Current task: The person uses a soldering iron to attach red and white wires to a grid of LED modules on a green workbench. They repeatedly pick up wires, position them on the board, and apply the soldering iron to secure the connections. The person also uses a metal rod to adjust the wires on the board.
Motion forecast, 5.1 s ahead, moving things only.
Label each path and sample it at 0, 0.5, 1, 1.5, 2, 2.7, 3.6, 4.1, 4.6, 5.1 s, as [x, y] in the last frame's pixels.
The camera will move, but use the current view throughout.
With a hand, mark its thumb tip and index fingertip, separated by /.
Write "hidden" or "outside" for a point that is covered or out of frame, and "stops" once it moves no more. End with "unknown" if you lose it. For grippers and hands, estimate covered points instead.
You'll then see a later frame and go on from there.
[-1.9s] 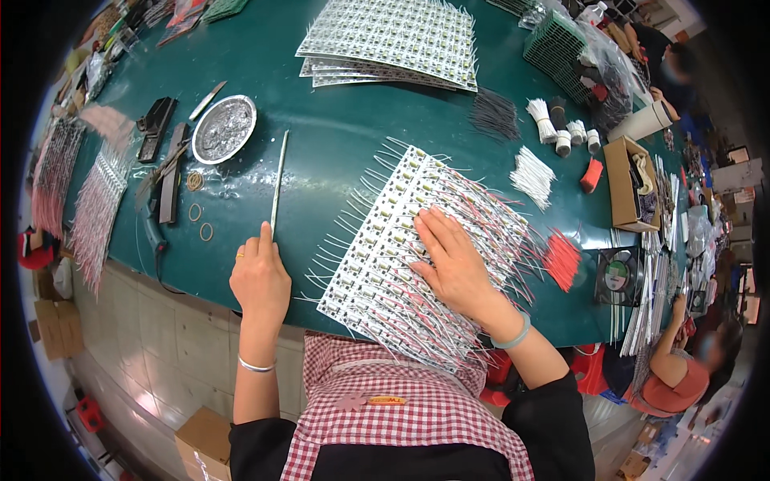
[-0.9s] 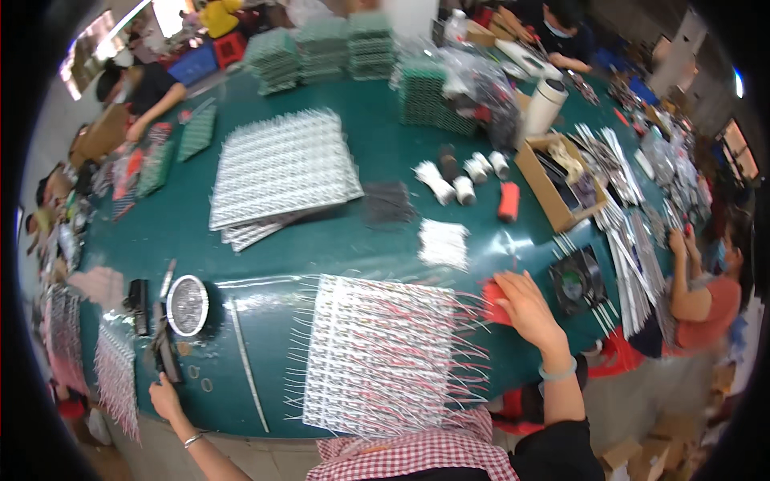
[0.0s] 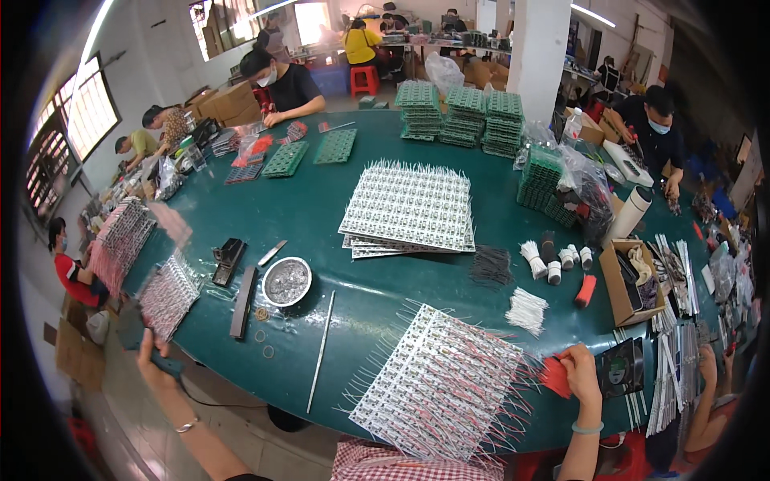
dark green soldering gun: [132, 322] [186, 326] [277, 325] [289, 338] [294, 335] [315, 331] [332, 327] [355, 345] [383, 349] [392, 349]
small bunch of red wires: [556, 364] [561, 361] [568, 341] [578, 329] [585, 318] hidden hidden [444, 316] stops
right hand: [565, 361]/[566, 356] [570, 354]/[569, 345] [577, 350]/[573, 339] [557, 346]/[558, 341] [566, 347]/[570, 344] [548, 327]/[546, 322] [476, 309]/[475, 305] [460, 326]/[450, 311] [458, 334]/[450, 314] [456, 333]/[450, 314]

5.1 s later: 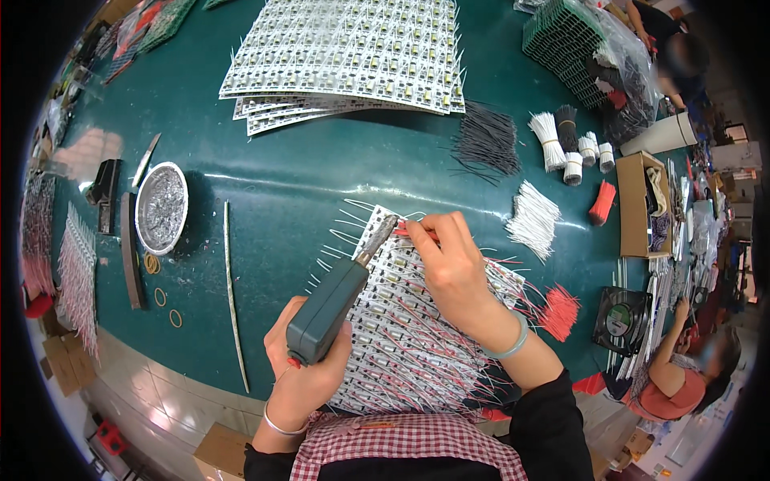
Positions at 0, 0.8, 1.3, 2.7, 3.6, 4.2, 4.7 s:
dark green soldering gun: [328, 308] [308, 316] [330, 306] [145, 321] [332, 301] [112, 314] [235, 338]
left hand: [343, 323]/[336, 312] [332, 329]/[323, 315] [342, 321]/[336, 313] [184, 313]/[168, 304] [341, 317]/[333, 315] [146, 318]/[128, 307] [276, 345]/[247, 321]

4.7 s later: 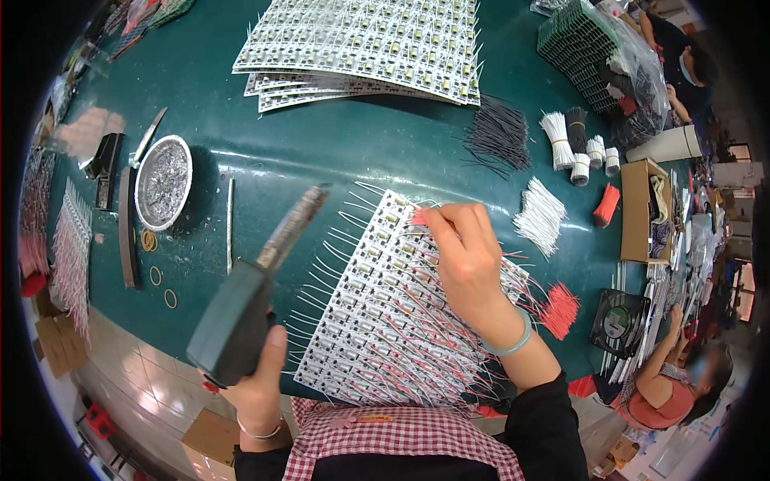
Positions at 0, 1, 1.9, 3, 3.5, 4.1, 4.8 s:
dark green soldering gun: [233, 320] [316, 316] [328, 309] [301, 327] [313, 327] [320, 327] [301, 336]
small bunch of red wires: [419, 218] [406, 233] [405, 236] [400, 253] stops
left hand: [276, 329]/[247, 304] [336, 331]/[325, 313] [342, 323]/[333, 312] [325, 341]/[311, 320] [328, 343]/[319, 328] [330, 341]/[323, 330] [322, 350]/[311, 329]
right hand: [436, 241]/[429, 213] [420, 250]/[414, 225] [422, 246]/[416, 225] [416, 264]/[411, 239] stops

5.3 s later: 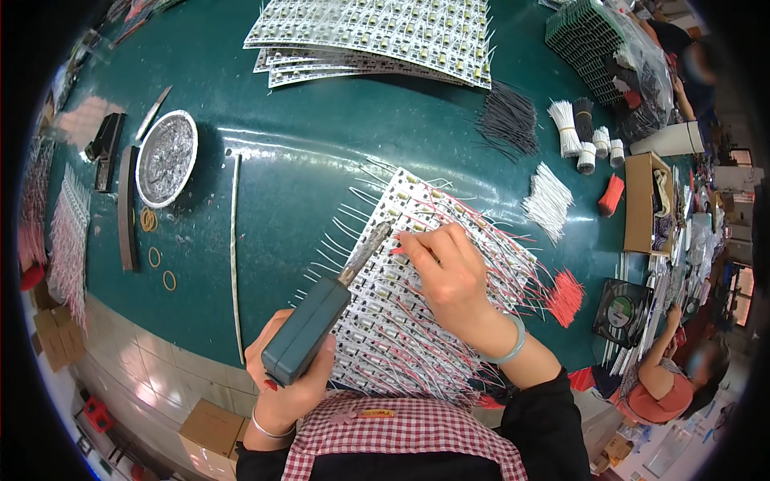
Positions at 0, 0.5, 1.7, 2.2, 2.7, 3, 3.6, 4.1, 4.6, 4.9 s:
dark green soldering gun: [308, 328] [314, 329] [295, 339] [304, 344] [310, 342] [301, 347] [292, 353] [299, 356] [298, 358] [291, 361]
small bunch of red wires: [398, 249] [395, 250] [392, 261] [386, 267] [386, 266] [385, 267] [382, 280] stops
left hand: [325, 342]/[315, 324] [329, 340]/[318, 329] [317, 350]/[307, 332] [319, 354]/[309, 341] [323, 351]/[314, 344] [319, 356]/[310, 347] [311, 364]/[301, 348] [316, 366]/[305, 357] [315, 367]/[306, 359] [311, 372]/[302, 357]
right hand: [422, 262]/[405, 235] [412, 261]/[407, 236] [415, 269]/[404, 244] [406, 275]/[398, 251] [407, 277]/[397, 250] [406, 276]/[398, 250] [402, 289]/[394, 266] stops

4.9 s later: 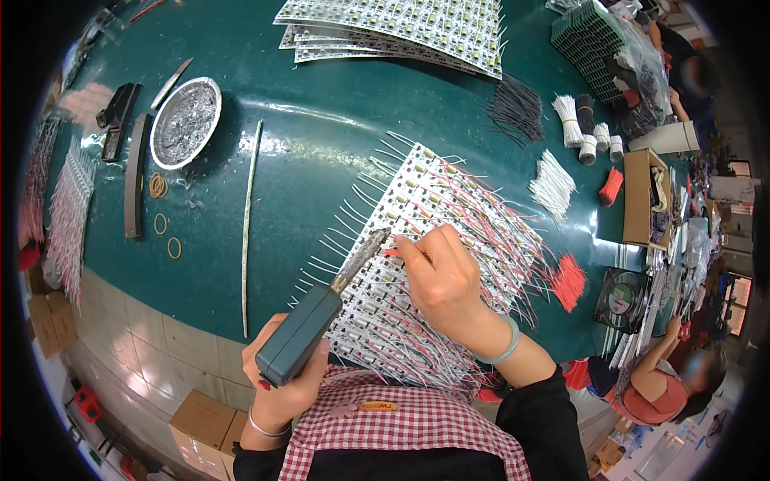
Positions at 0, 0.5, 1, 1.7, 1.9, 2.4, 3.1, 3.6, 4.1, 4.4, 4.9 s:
dark green soldering gun: [300, 332] [295, 338] [299, 342] [294, 340] [292, 342] [302, 338] [106, 381] [160, 306] [172, 312] [166, 310] [168, 273]
small bunch of red wires: [392, 251] [394, 267] [385, 269] [384, 267] [384, 266] [384, 265] [381, 266] [424, 259] [444, 156] [432, 152] [467, 117]
left hand: [320, 345]/[311, 328] [314, 350]/[306, 332] [315, 352]/[307, 341] [314, 351]/[306, 341] [312, 352]/[305, 338] [316, 350]/[308, 338] [144, 334]/[122, 316] [199, 309]/[176, 289] [210, 317]/[183, 294] [199, 312]/[179, 292] [201, 302]/[179, 291]
right hand: [410, 262]/[406, 237] [418, 275]/[404, 250] [406, 281]/[397, 251] [405, 278]/[396, 252] [405, 280]/[397, 252] [406, 279]/[397, 251] [402, 277]/[397, 255] [430, 265]/[422, 243] [447, 168]/[457, 165] [449, 172]/[448, 161] [468, 125]/[467, 130]

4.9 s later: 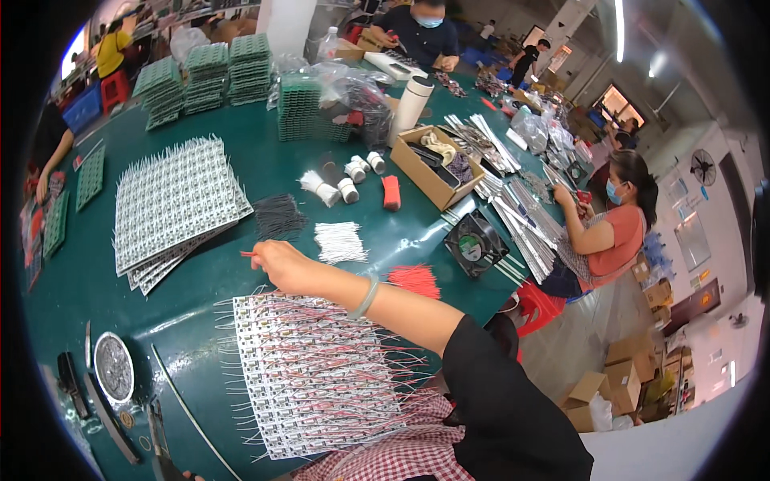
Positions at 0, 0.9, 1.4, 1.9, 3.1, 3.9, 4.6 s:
dark green soldering gun: [166, 467] [164, 468] outside outside [274, 471] outside outside
small bunch of red wires: [249, 255] [250, 292] [251, 316] [270, 386] [270, 390] [271, 395] [275, 401]
left hand: [197, 475]/[181, 477] outside outside/[211, 476] outside/[258, 470] [287, 470]/[275, 470] outside/[274, 476] outside/[277, 479]
right hand: [253, 260]/[257, 262] [274, 275]/[270, 267] [271, 316]/[259, 316] [291, 387]/[275, 383] [288, 393]/[274, 386] [286, 398]/[273, 389] [295, 403]/[278, 397]

